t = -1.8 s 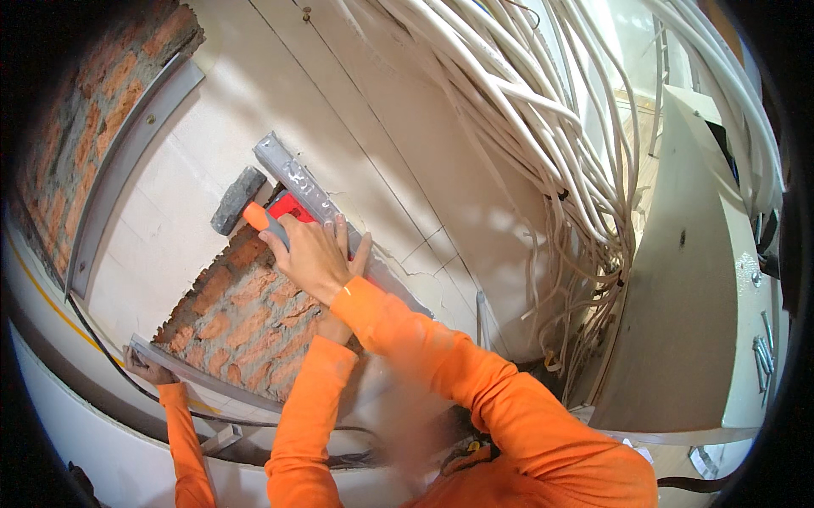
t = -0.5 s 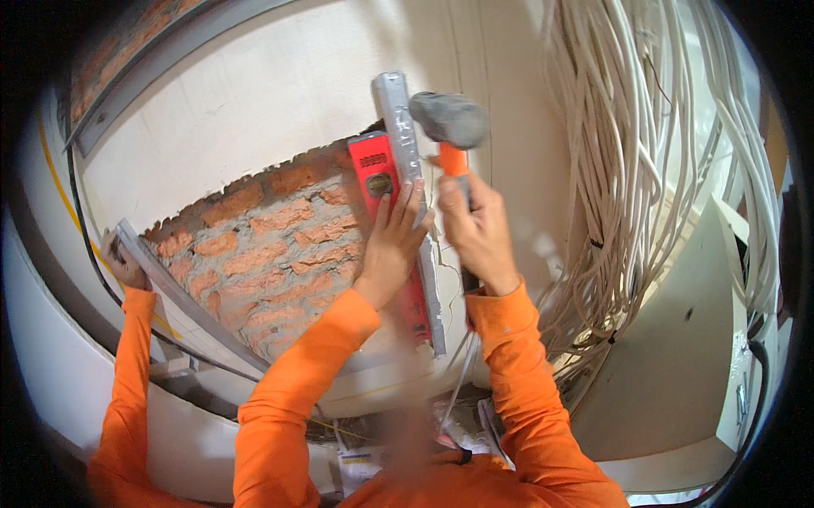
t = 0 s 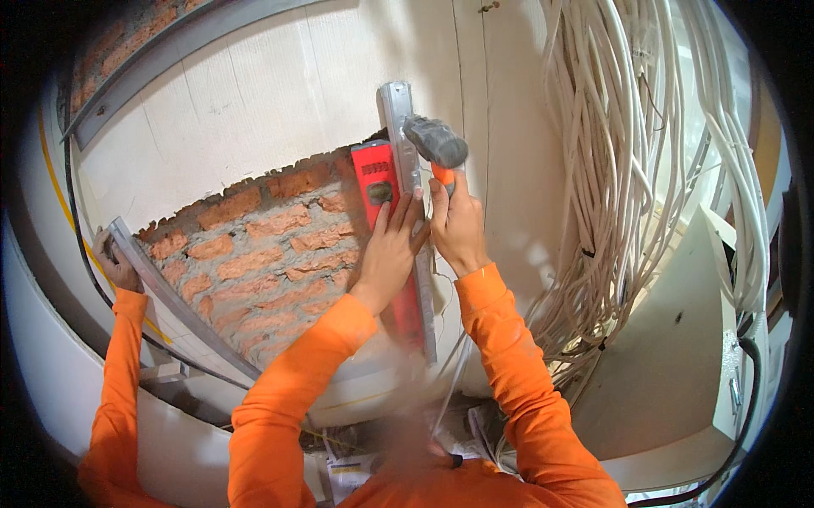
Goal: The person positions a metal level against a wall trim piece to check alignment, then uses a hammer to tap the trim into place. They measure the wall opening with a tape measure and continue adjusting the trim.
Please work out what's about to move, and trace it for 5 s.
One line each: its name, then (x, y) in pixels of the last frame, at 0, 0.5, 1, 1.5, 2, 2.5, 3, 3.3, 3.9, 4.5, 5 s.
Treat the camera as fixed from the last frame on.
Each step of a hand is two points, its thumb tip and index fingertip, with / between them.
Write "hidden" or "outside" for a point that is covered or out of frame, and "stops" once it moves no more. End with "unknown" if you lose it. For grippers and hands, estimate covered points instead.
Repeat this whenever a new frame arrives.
orange-handled sledge hammer: (443, 170) (445, 163) (457, 125) (487, 136) (463, 171) (484, 215) (535, 322) (533, 351) (467, 275) (456, 270) (451, 268)
left hand: (414, 247)/(424, 223) (417, 248)/(426, 223) (417, 250)/(430, 228) (412, 245)/(427, 222) (420, 244)/(426, 224) (412, 245)/(424, 211) (410, 243)/(399, 232) (413, 244)/(401, 234) (409, 244)/(405, 236) (415, 246)/(414, 241) (417, 246)/(415, 237)
right hand: (436, 187)/(443, 179) (438, 180)/(446, 172) (451, 143)/(458, 143) (466, 147)/(470, 144) (450, 177)/(456, 171) (471, 227)/(473, 214) (524, 326)/(520, 323) (522, 354)/(521, 347) (433, 273)/(453, 278) (429, 265)/(447, 283) (422, 263)/(439, 280)

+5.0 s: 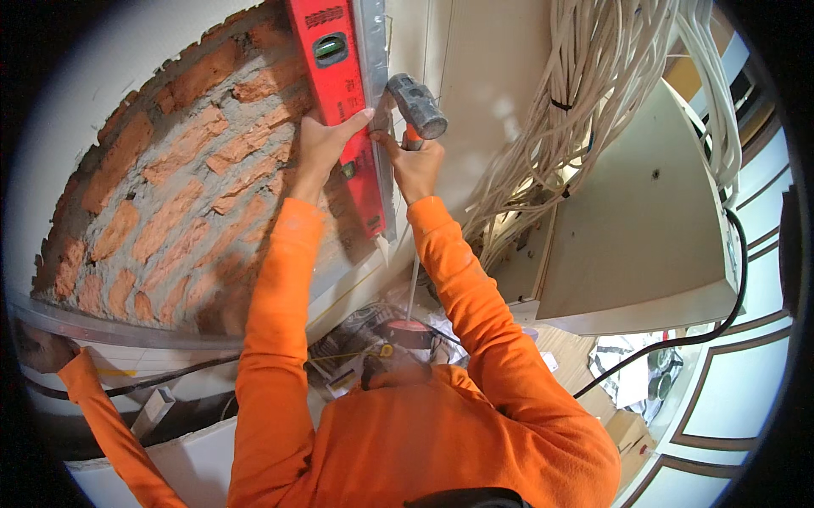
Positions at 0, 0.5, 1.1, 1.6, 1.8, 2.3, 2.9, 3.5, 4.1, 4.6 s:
orange-handled sledge hammer: (413, 132) (401, 132) (428, 197) (453, 273) (452, 295) (437, 301) (417, 265) (403, 246) stops
red spirit level: (350, 124) (342, 124) (328, 131) (305, 160) (288, 173) (289, 183) (266, 192) (268, 186) (263, 180) (271, 180)
grey metal angle trim: (378, 102) (378, 102) (378, 102) (378, 102) (378, 102) (378, 102) (378, 102) (367, 163) (358, 161) (361, 147)
left hand: (369, 114)/(361, 105) (365, 113)/(354, 107) (361, 144)/(347, 138) (356, 179)/(331, 169) (365, 211)/(336, 204) (381, 214)/(361, 208) (384, 231)/(363, 223) (380, 230)/(370, 225) (381, 234)/(368, 226) (379, 233)/(362, 226)
right hand: (376, 133)/(401, 149) (373, 137)/(389, 137) (406, 190)/(419, 199) (444, 269)/(447, 270) (444, 297)/(446, 302) (429, 304)/(433, 306) (401, 269)/(406, 266) (381, 245)/(394, 236) (380, 246)/(389, 250) (383, 246)/(393, 240)

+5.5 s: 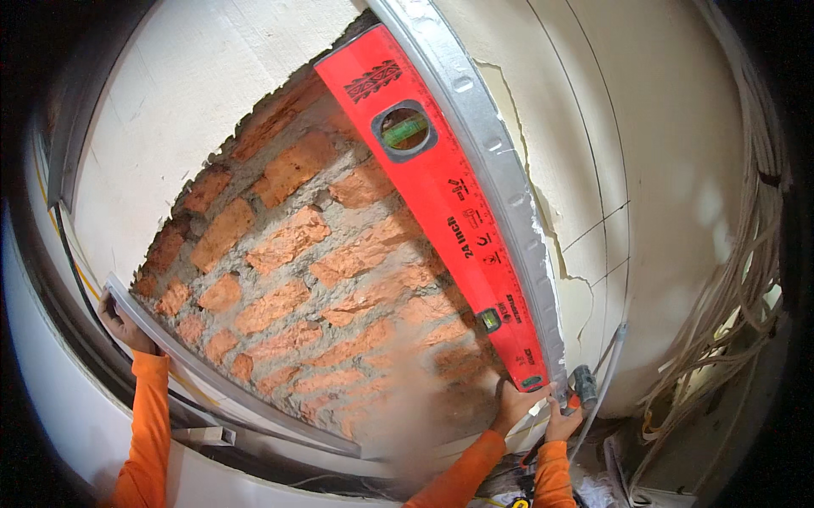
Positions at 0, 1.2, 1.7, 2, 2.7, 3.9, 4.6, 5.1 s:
orange-handled sledge hammer: (576, 399) (578, 400) (578, 401) (579, 401) (570, 459) (559, 431) (561, 425) (554, 439)
red spirit level: (473, 254) (473, 258) (473, 254) (469, 253) (415, 283) (444, 258) (452, 254) (423, 278)
grey metal angle trim: (515, 210) (512, 213) (513, 208) (512, 208) (469, 261) stops
left hand: (551, 388)/(539, 381) (555, 385)/(540, 378) (556, 386)/(541, 380) (555, 383)/(540, 379) (544, 380)/(526, 365) (558, 383)/(532, 365) (547, 385)/(533, 375) (545, 375)/(533, 364)
right hand: (553, 400)/(569, 393) (555, 398)/(571, 396) (555, 399)/(571, 398) (558, 401)/(572, 398) (564, 455)/(560, 453) (556, 428)/(544, 434) (557, 426)/(549, 429) (546, 437)/(539, 432)

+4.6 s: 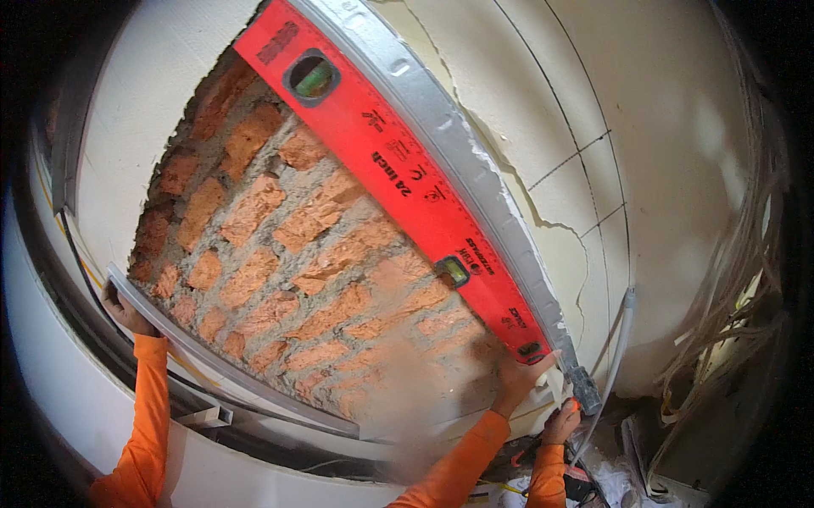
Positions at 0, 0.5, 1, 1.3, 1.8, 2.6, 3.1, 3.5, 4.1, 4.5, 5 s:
orange-handled sledge hammer: (574, 404) (563, 421) (558, 425) (557, 408) (560, 408) (595, 407) (471, 53) (437, 41) (451, 54) (433, 58) (414, 30)
red spirit level: (439, 222) (400, 244) (400, 248) (404, 244) (399, 247) (438, 231) (444, 226) (442, 209) (432, 197) (347, 284) outside
left hand: (551, 358)/(535, 347) (546, 347)/(533, 335) (543, 348)/(530, 334) (545, 349)/(531, 333) (545, 349)/(532, 334) (554, 349)/(539, 335) (475, 246)/(452, 245) (453, 189)/(428, 193) (444, 146)/(431, 141) (356, 242)/(334, 238) (265, 464)/(262, 414)
right hand: (569, 404)/(561, 409) (557, 417)/(550, 411) (548, 415)/(551, 404) (549, 407)/(555, 393) (549, 407)/(556, 392) (567, 359)/(563, 359) outside (368, 6)/(395, 6) (370, 21)/(406, 22) (348, 27)/(392, 29) (330, 8)/(389, 20)

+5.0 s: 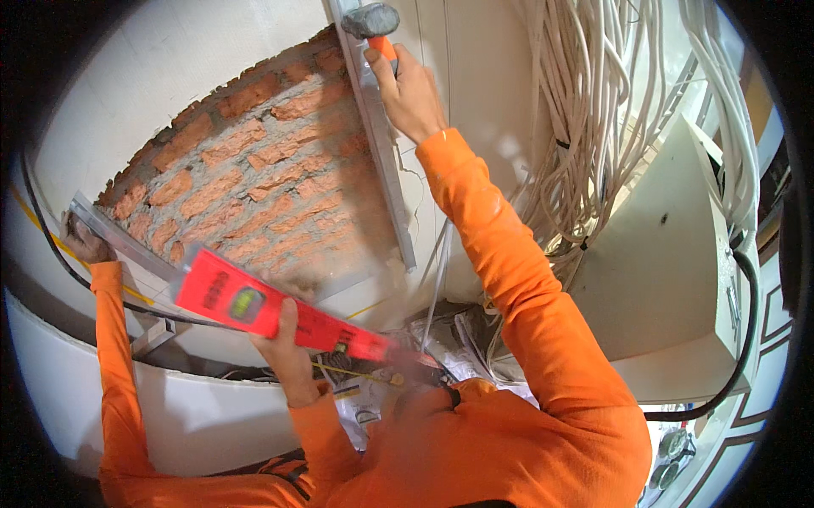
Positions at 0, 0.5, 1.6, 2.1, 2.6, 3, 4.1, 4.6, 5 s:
orange-handled sledge hammer: (380, 47) (563, 343) hidden (764, 245) (761, 268) stops
red spirit level: (312, 330) (368, 351) (385, 370) (372, 377) (358, 390) (430, 400) (382, 326) stops
left hand: (286, 298)/(262, 275) (367, 335)/(359, 321) (398, 367)/(391, 358) (397, 371)/(392, 369) (371, 376)/(364, 375) (471, 405)/(452, 379) (406, 422)/(404, 423) (402, 382)/(391, 398) (408, 388)/(399, 398)
right hand: (372, 63)/(385, 67) (614, 397)/(570, 341) unknown

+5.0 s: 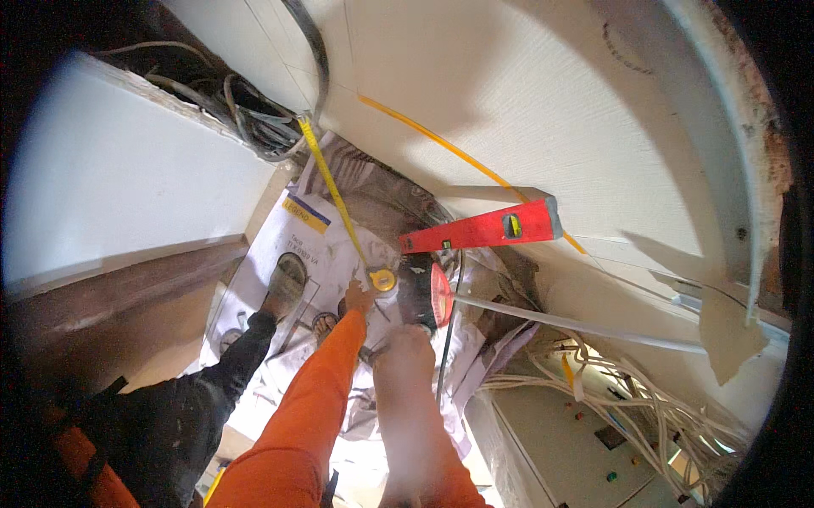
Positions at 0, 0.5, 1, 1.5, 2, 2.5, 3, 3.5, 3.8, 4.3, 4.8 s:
yellow tape measure: (383, 279) (384, 303) (466, 424) hidden hidden hidden hidden hidden hidden hidden hidden
left hand: (379, 284)/(353, 277) (398, 299)/(377, 284) (371, 367)/(369, 359) unknown
right hand: (397, 339)/(401, 329) (409, 352)/(412, 344) (390, 427)/(379, 416) outside/(626, 481) unknown

